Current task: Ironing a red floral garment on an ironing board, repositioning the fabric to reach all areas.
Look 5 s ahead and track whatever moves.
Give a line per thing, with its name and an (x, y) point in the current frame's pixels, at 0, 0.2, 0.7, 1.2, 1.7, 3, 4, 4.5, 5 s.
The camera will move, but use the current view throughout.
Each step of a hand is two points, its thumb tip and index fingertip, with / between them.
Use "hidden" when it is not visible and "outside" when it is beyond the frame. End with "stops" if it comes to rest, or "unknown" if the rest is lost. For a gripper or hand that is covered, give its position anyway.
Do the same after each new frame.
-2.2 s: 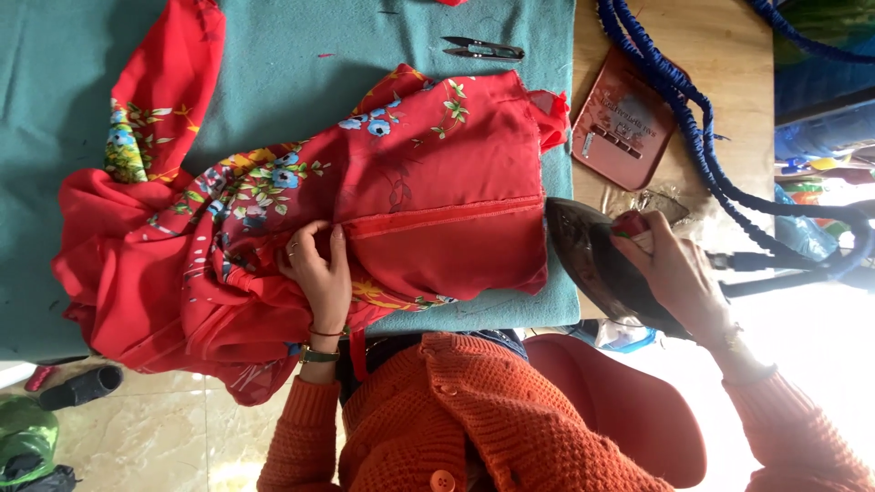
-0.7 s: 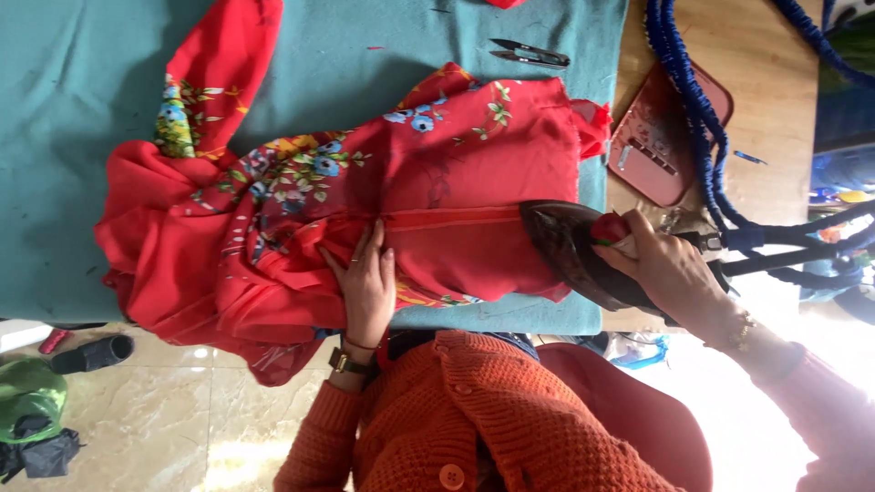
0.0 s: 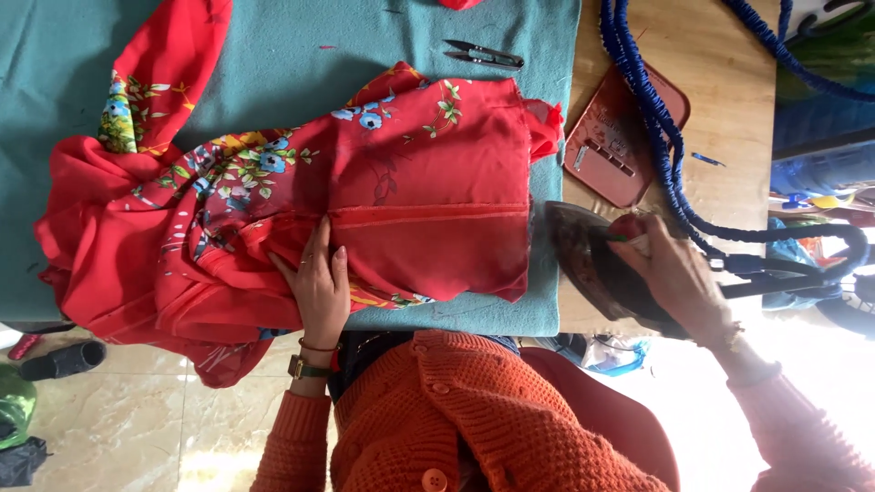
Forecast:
black steam iron: (615, 267) (660, 253) (643, 159) (643, 163) (643, 163) (631, 163) (462, 244) (533, 271) (448, 248)
red floral garment: (287, 219) (290, 218) (301, 223) (309, 222) (327, 225) (302, 221) (287, 223) stops
left hand: (342, 249)/(327, 221) (355, 255)/(332, 221) (447, 306)/(448, 271) (470, 284)/(472, 279) (564, 297)/(571, 292) (333, 214)/(329, 200) (341, 200)/(338, 201) stops
right hand: (615, 247)/(634, 230) (668, 208)/(677, 208) (648, 106)/(669, 116) (485, 148)/(485, 130) (587, 155)/(585, 127) (653, 118)/(660, 100) (469, 251)/(491, 214) (537, 261)/(564, 241) (450, 249)/(471, 218)

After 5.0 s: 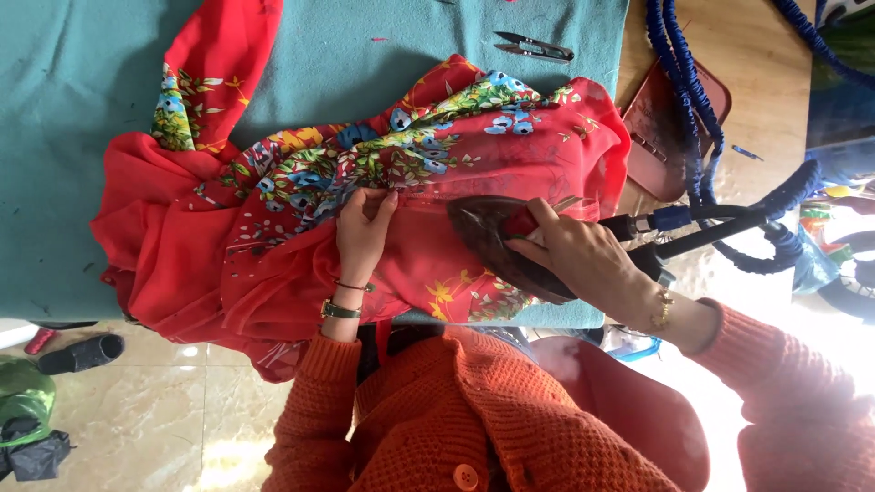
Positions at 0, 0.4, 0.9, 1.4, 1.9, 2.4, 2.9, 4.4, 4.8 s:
black steam iron: (520, 246) (578, 251) (702, 283) (700, 182) (690, 138) stops
left hand: (395, 195)/(389, 197) (396, 196)/(389, 199) (391, 197)/(388, 197) (391, 198)/(382, 196) (343, 211)/(340, 214) (362, 225)/(347, 210) (437, 206)/(418, 163) (458, 223)/(442, 180) (459, 237)/(445, 199)
right hand: (514, 246)/(534, 215) (577, 252)/(601, 224) (713, 249)/(702, 234) (710, 134)/(719, 135) (725, 80)/(762, 39) (574, 163)/(578, 130) (581, 142)/(574, 106) outside outside

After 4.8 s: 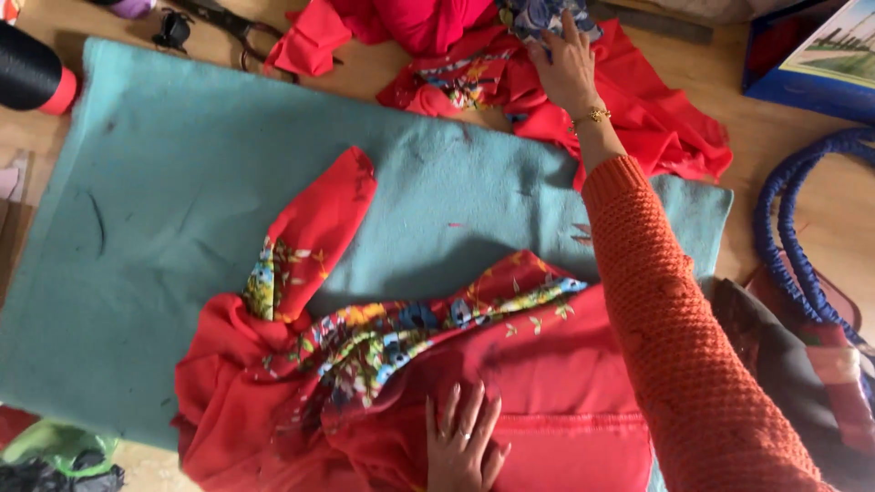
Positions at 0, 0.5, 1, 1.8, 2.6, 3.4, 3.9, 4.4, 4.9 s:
black steam iron: (793, 366) (793, 366) (793, 366) (793, 366) (793, 366) (793, 366) (790, 389) (632, 464) (514, 453)
blue and white floral cloth: (544, 18) (612, 69) (621, 290) outside outside (555, 433) (558, 445) (543, 442) (543, 436)
left hand: (507, 443)/(498, 401) (503, 451)/(497, 405) outside/(525, 436) outside outside/(452, 475) (537, 466)/(527, 412) (529, 468)/(521, 421) (487, 458)/(475, 411) (413, 420)/(415, 384)
right hand: (532, 44)/(539, 33) (684, 80)/(684, 38) unknown

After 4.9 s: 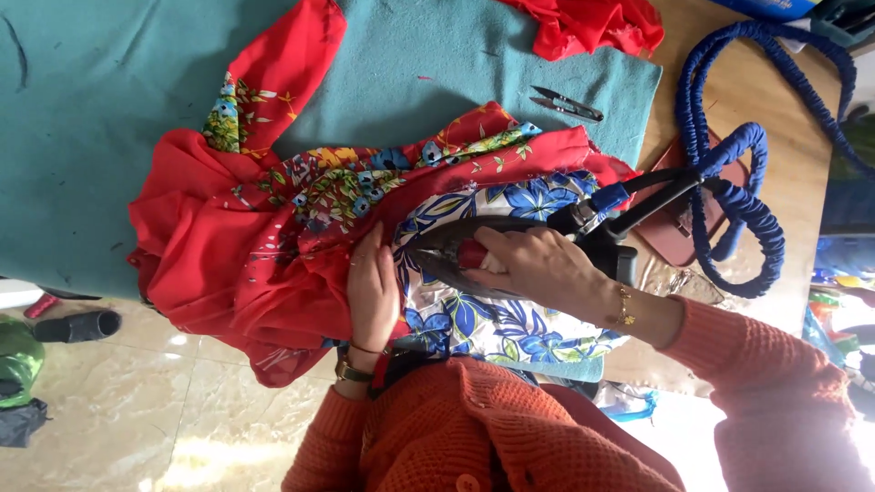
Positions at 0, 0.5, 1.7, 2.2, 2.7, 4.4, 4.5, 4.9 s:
black steam iron: (481, 256) (562, 266) (586, 265) (652, 282) (783, 261) (699, 216) stops
blue and white floral cloth: (503, 280) (503, 280) (503, 280) (503, 280) (503, 280) hidden (634, 55) (565, 40)
left hand: (386, 251)/(384, 227) (414, 250)/(385, 231) (408, 249)/(380, 229) (410, 249)/(386, 226) (409, 252)/(389, 229) (459, 297)/(447, 250) (456, 295)/(445, 249) (432, 287)/(414, 243)
right hand: (472, 280)/(483, 245) (558, 280)/(571, 250) (593, 275)/(607, 247) (661, 272)/(677, 253) (770, 234)/(804, 234) unknown

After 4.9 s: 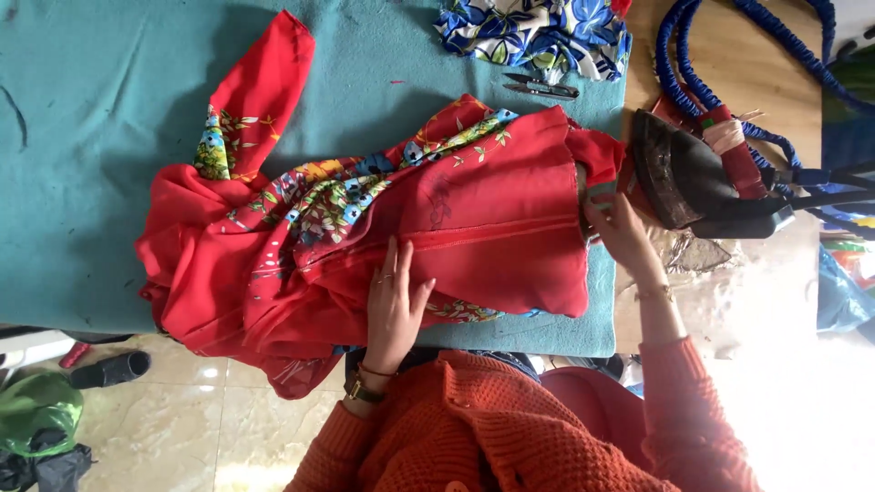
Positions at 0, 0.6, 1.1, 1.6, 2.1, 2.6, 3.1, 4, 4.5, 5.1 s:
red floral garment: (358, 239) (354, 252) (349, 267) (109, 241) (243, 218) (237, 220) (218, 221) (176, 204) (182, 219) (261, 213)
grey-brown pressing pad: (584, 191) (617, 229) (662, 245) (542, 254) (532, 255) (509, 257) stops
left hand: (434, 282)/(410, 242) (408, 268)/(383, 236) (240, 281)/(237, 280) (22, 116)/(34, 96) (385, 290)/(387, 280) (263, 230)/(241, 214) (366, 279)/(363, 272) (294, 225)/(283, 220) (443, 324)/(438, 308) (490, 338)/(493, 338)
right hand: (584, 207)/(591, 196) (613, 229)/(595, 220) (716, 263)/(711, 232) (650, 259)/(609, 222) (592, 222)/(592, 220) (436, 203)/(433, 180) (314, 186)/(294, 132) (321, 241)/(302, 234) (335, 226)/(320, 212) (435, 204)/(430, 185)

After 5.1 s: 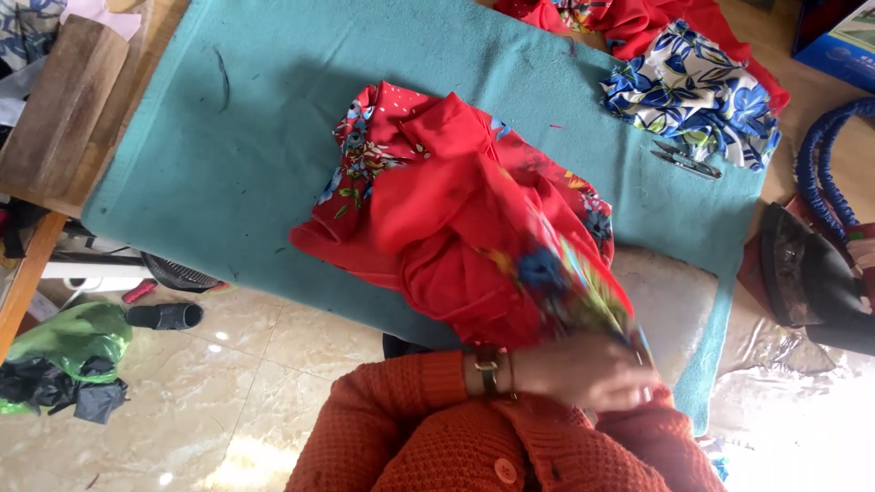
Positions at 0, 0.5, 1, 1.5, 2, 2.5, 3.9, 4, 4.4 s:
red floral garment: (458, 225) (470, 223) (479, 227) (507, 225) (494, 225) (515, 233) (452, 249) (439, 243) (453, 248)
left hand: (640, 394)/(636, 394) (574, 360)/(595, 359) (496, 188)/(486, 178) (511, 183)/(514, 157) (513, 211)/(517, 200) (566, 230)/(557, 213) (540, 228)/(526, 225) (549, 212)/(531, 208) (554, 220)/(552, 213)
right hand: (562, 246)/(561, 228) (608, 257)/(615, 235) (709, 299)/(722, 278) (816, 387)/(830, 384) (733, 359)/(736, 356) outside (808, 387)/(816, 369) (790, 365)/(792, 349) (769, 351)/(783, 339)

